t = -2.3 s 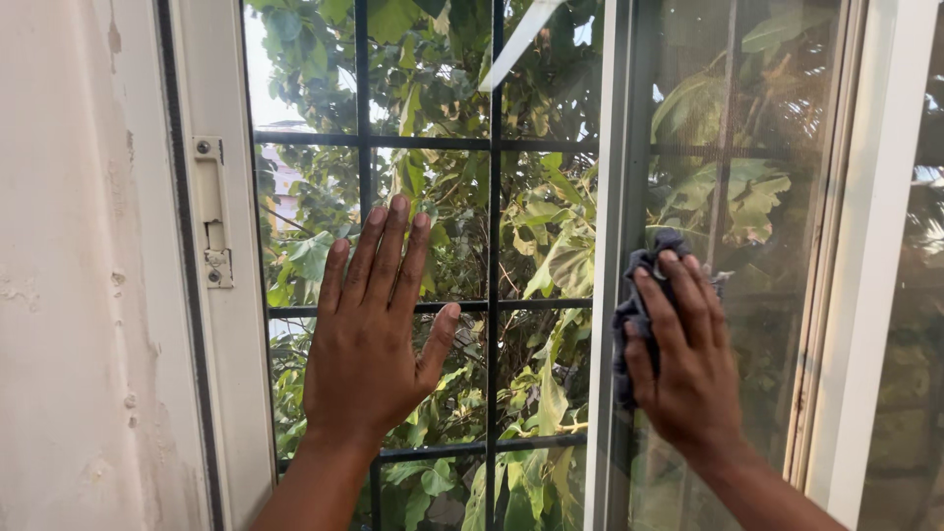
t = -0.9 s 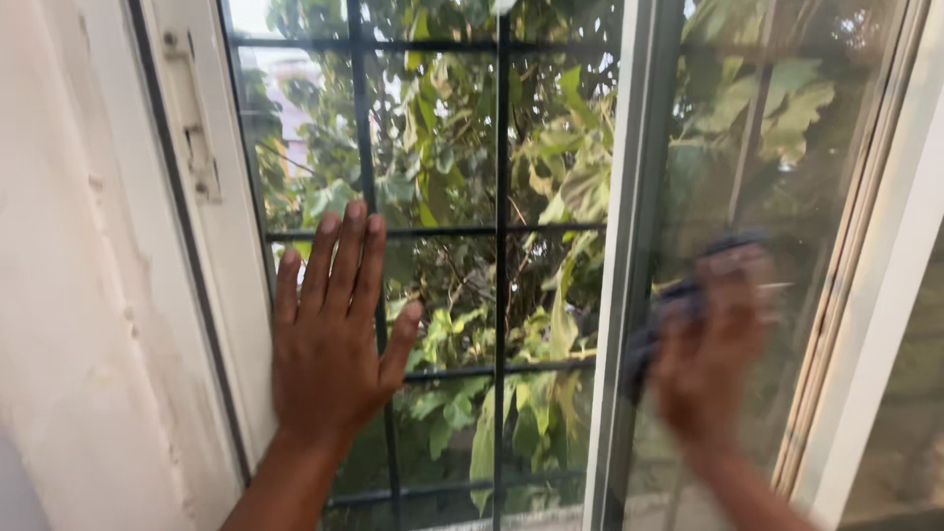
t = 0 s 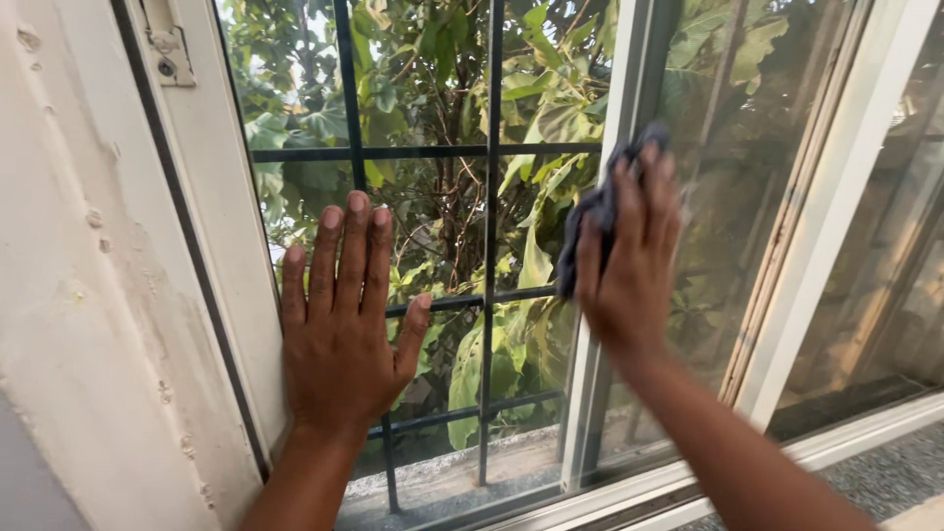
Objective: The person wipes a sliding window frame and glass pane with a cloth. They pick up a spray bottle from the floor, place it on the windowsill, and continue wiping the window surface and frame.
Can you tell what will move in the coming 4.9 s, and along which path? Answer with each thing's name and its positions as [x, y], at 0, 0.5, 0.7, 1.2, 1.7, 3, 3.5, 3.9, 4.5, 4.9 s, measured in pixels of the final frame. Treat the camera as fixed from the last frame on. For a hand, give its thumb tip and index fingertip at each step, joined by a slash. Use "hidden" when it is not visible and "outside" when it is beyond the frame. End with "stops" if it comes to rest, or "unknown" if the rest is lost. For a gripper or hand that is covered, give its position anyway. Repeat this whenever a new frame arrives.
dark grey cloth: [608, 211] [660, 227] [653, 271] [693, 263] [737, 216] outside [367, 12] [427, 106] [551, 80] [579, 98]
left hand: [423, 293]/[379, 214] [429, 291]/[385, 216] [486, 252]/[459, 170] [547, 224]/[532, 131] [562, 224]/[547, 135] [408, 24]/outside [408, 70]/outside [446, 128]/[408, 15] [412, 54]/outside [431, 62]/outside
right hand: [589, 229]/[621, 176] [641, 235]/[679, 185] [636, 272]/[665, 223] [682, 263]/[710, 218] [716, 210]/[766, 167] [591, 64]/outside [601, 69]/outside [516, 109]/[567, 3] [562, 85]/[560, 34] [557, 136]/[590, 71]

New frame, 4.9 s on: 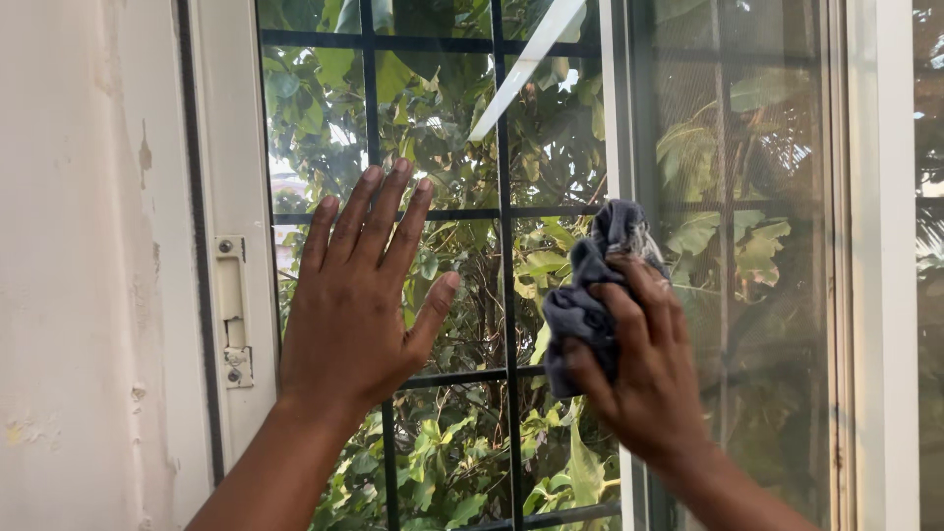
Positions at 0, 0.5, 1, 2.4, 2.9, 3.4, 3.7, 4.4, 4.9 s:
dark grey cloth: [600, 295] [666, 268] [724, 273] [527, 262] [467, 341] [523, 385] [615, 384] [696, 438] [785, 408]
left hand: [452, 278]/[424, 183] [455, 282]/[429, 187] [459, 284]/[429, 187] [433, 339]/[397, 245] [416, 456]/[373, 353] [412, 463]/[361, 365] [423, 468]/[377, 368] [425, 466]/[395, 370] [434, 464]/[409, 369]
right hand: [583, 331]/[607, 271] [635, 303]/[681, 251] [696, 298]/[745, 247] [485, 327]/[522, 264] [430, 417]/[463, 346] [497, 450]/[524, 389] [575, 421]/[601, 373] [668, 456]/[701, 408] [753, 416]/[784, 376]

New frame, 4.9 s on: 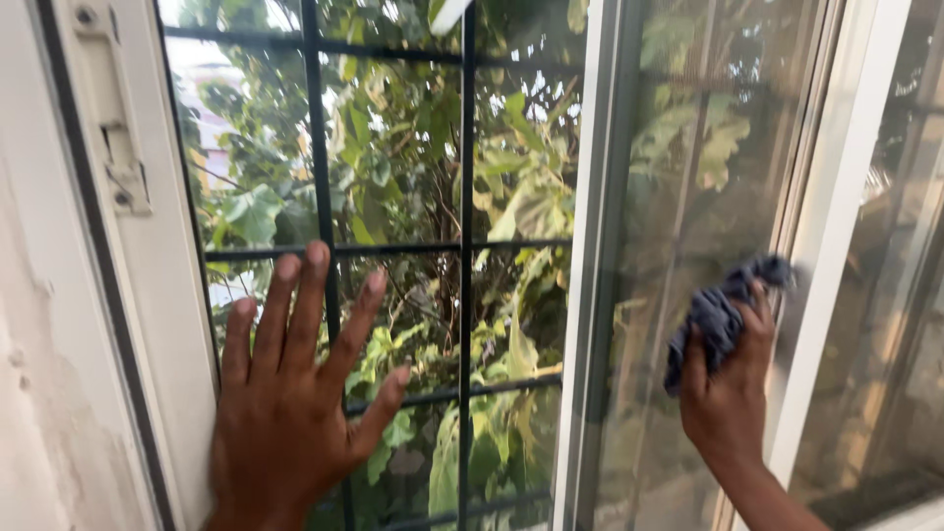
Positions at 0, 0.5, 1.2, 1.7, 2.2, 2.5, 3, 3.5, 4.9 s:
dark grey cloth: [726, 322] [748, 307] [494, 181] [438, 237] [378, 225] [252, 157] [279, 209] [326, 331] [308, 306]
left hand: [401, 369]/[376, 277] [404, 371]/[377, 282] [391, 330]/[335, 246] [457, 295]/[477, 205] [425, 285]/[379, 199] [328, 230]/[256, 161] [355, 294]/[281, 225] [386, 390]/[332, 326] [361, 379]/[305, 315]
right hand: [697, 328]/[731, 294] [720, 304]/[766, 276] [479, 257]/[509, 152] [550, 220]/[595, 122] [561, 219]/[599, 133] [560, 217]/[598, 134] [557, 215]/[595, 136] [565, 217]/[599, 144] [539, 311]/[572, 242]

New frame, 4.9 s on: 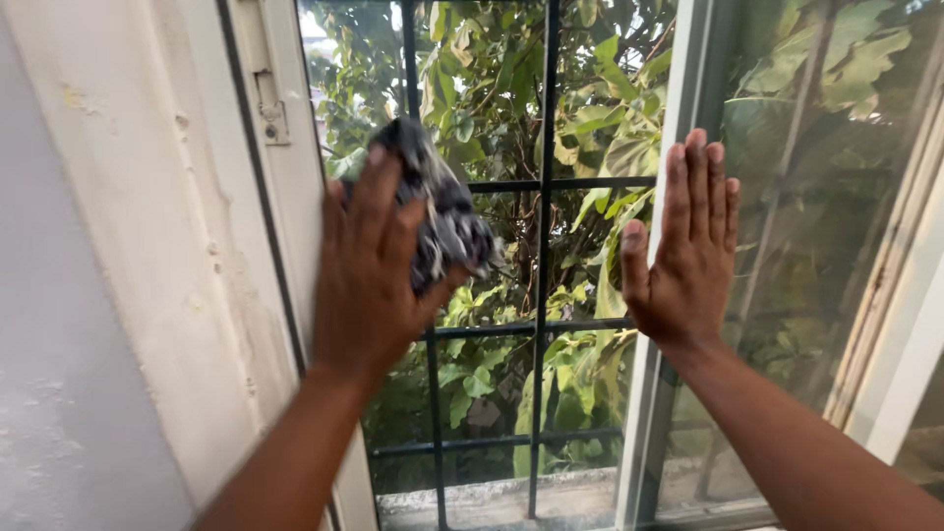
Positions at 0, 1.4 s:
dark grey cloth: [428, 207] [472, 276]
left hand: [471, 274]/[425, 214] [473, 295]/[482, 212]
right hand: [640, 222]/[680, 151] [433, 339]/[487, 251]

